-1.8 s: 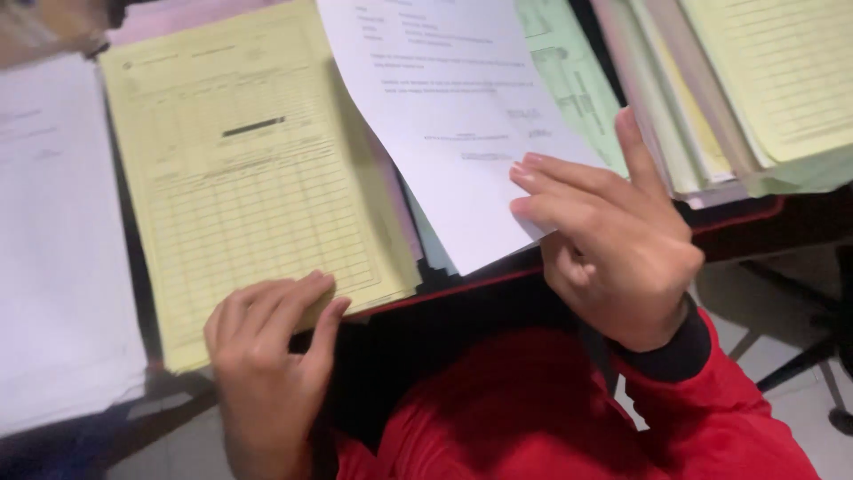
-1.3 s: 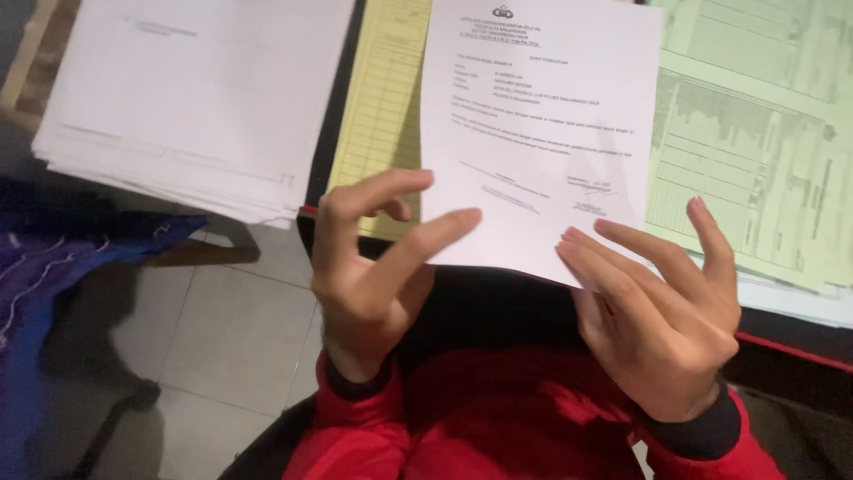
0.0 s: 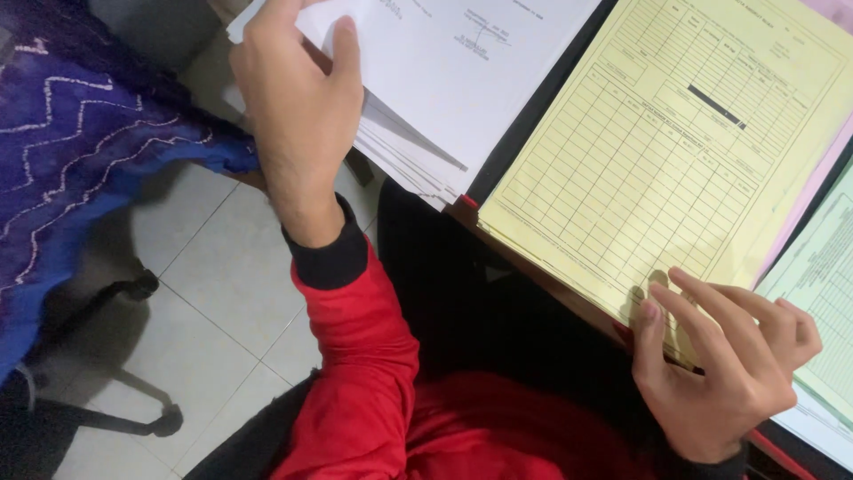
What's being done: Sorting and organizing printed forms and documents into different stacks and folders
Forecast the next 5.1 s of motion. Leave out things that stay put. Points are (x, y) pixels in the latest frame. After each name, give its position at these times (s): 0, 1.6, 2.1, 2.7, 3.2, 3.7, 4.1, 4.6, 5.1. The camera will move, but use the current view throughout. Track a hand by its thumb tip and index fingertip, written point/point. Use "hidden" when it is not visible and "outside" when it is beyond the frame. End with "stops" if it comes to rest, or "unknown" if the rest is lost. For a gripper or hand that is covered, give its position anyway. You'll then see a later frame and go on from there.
white signed letter: (446, 53) outside stops
yellow form with scribbled header: outside outside outside outside outside outside outside outside (773, 203)
left hand: (342, 19)/(337, 23) (705, 327)/(756, 251) (700, 322)/(749, 254) (705, 321)/(756, 254) (705, 319)/(751, 252) (710, 328)/(751, 253) (761, 382)/(769, 250) (733, 347)/(739, 210) (657, 325)/(723, 320)

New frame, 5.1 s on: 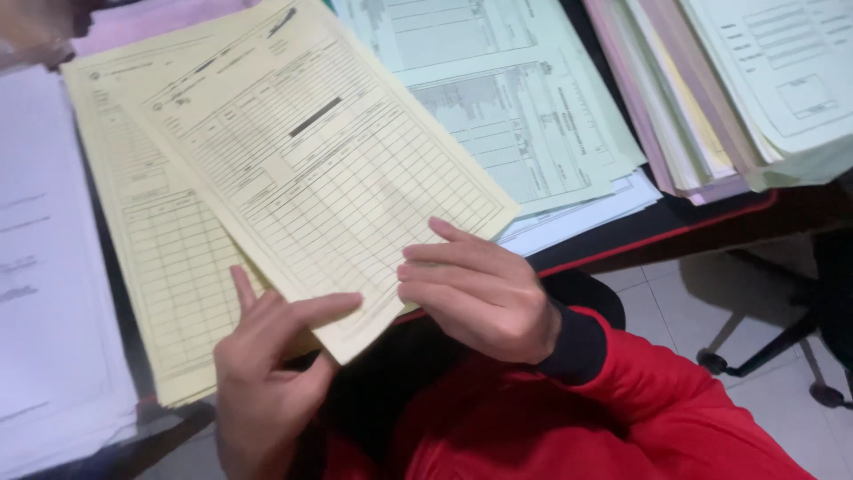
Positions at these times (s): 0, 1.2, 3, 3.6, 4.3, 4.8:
yellow form with scribbled header: (324, 167) (231, 189) (245, 191) (238, 193) stops
green form with logo and boxes: (780, 53) (780, 53) (780, 53) (780, 53) (780, 53) (817, 18)
left hand: (335, 339)/(350, 298) (281, 367)/(251, 320) (295, 336)/(282, 335) (310, 327)/(301, 323) (319, 319)/(306, 314) (316, 321)/(305, 325)
right hand: (414, 302)/(406, 290) (321, 326)/(305, 323) (230, 207)/(238, 131) (779, 95)/(795, 5) (774, 98)/(798, 26) (782, 93)/(801, 30)

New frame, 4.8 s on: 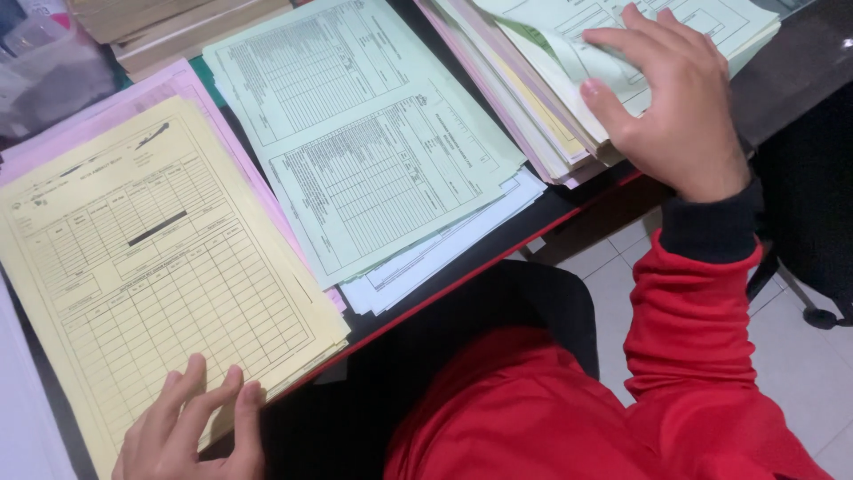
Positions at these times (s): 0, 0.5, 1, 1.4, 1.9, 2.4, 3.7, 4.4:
green form with logo and boxes: (606, 20) (605, 20) (607, 28) (507, 45) (365, 131) (344, 142) (357, 127) (358, 127)
left hand: (253, 381)/(244, 387) (259, 382)/(242, 386) (258, 384)/(242, 384) (253, 385)/(239, 386) (250, 393)/(232, 389) (272, 356)/(220, 361) (341, 294)/(348, 281) (409, 298)/(365, 263)
right hand: (591, 88)/(589, 36) (648, 69)/(658, 46) (624, 51)/(672, 68) (579, 101)/(567, 101) (452, 218)/(414, 219) (361, 270)/(357, 232) (445, 224)/(417, 207) (362, 252)/(347, 204)

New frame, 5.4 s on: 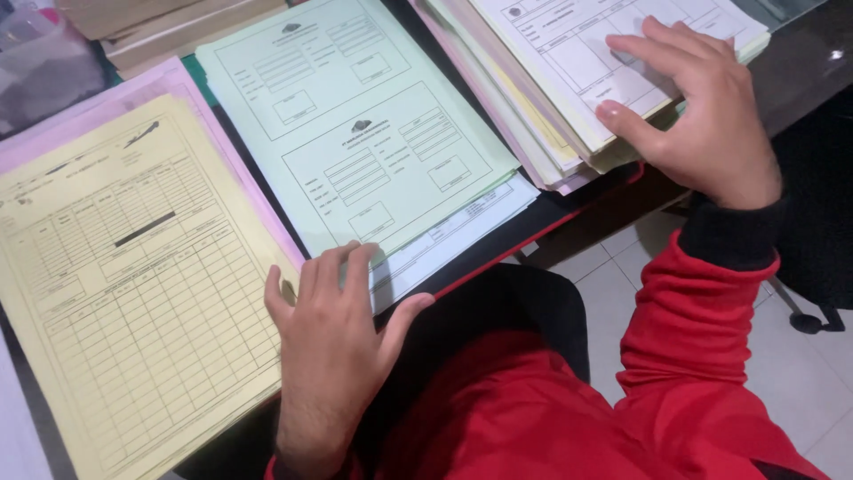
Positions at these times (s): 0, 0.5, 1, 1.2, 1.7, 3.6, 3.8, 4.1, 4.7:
white printed form: (606, 33) (603, 11) (460, 87) (287, 152) outside outside stops
yellow table form: hidden (496, 38) (496, 38) (496, 38) (496, 38) (496, 38) (496, 38) (496, 38) (586, 7)
left hand: (428, 295)/(375, 256) (422, 299)/(375, 264) (401, 343)/(296, 246) (306, 378)/(135, 312) outside (99, 473)/(77, 452) (249, 392)/(214, 395) (262, 387)/(237, 375) (257, 383)/(235, 371)
right hand: (603, 111)/(615, 39) (691, 53)/outside (498, 172)/(484, 180) (307, 327)/(304, 313) (290, 328)/(265, 307) unknown

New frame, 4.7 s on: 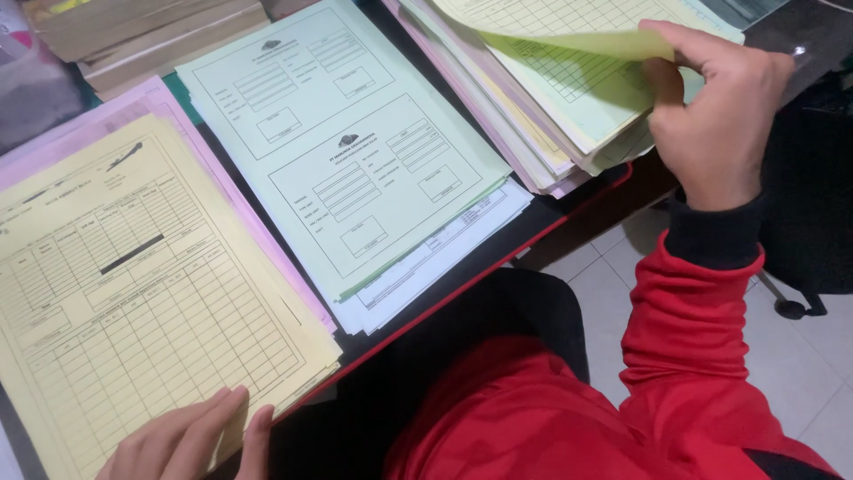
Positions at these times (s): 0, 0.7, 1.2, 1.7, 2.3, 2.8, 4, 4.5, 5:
yellow table form: (573, 20) (361, 178) (117, 318) (115, 311) (131, 302) stops
green form with tables: (586, 87) (586, 87) (586, 87) (586, 87) (586, 87) (586, 87) (575, 55) (313, 174) (340, 153)
left hand: (265, 404)/(242, 392) (241, 405)/(198, 407) outside outside (178, 471)/(154, 476) (260, 443)/(244, 431) (241, 445)/(222, 432) (229, 434)/(209, 426) (232, 429)/(208, 422)
right hand: (661, 59)/(638, 27) (395, 265)/(427, 320) outside outside/(179, 440) (270, 418)/(236, 400) unknown

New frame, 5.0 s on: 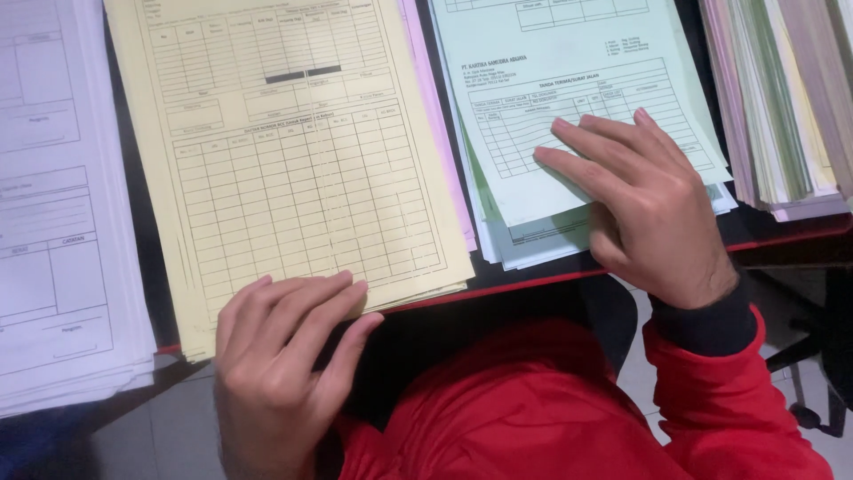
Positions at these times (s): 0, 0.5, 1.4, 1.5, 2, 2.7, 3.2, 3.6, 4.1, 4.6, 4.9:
green form with tables: (566, 60) (563, 51) (553, 42) stops
left hand: (376, 309)/(360, 291) (375, 310)/(361, 294) (377, 301)/(362, 291) (374, 304)/(362, 294) (367, 300)/(349, 279) (311, 314)/(329, 295) (329, 309)/(321, 281) (321, 302)/(305, 302) (310, 316)/(331, 301) (313, 318)/(334, 299) (330, 308)/(325, 291)
right hand: (612, 200)/(544, 154) (564, 224)/(537, 161) outside outside outside outside outside outside outside outside outside

